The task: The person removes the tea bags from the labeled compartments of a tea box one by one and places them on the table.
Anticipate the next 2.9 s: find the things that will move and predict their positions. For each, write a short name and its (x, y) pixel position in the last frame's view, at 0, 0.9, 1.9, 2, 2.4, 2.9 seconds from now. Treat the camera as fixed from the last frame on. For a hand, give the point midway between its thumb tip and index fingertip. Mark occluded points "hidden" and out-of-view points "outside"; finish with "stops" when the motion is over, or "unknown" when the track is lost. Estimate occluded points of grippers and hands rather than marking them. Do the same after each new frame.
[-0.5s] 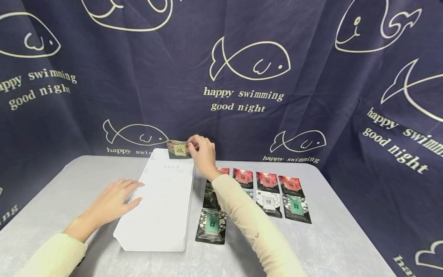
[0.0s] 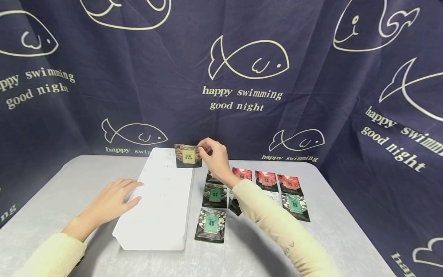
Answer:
brown tea bag with yellow label: (188, 156) (225, 195) (242, 228) stops
right hand: (202, 147) (239, 183) (256, 215) stops

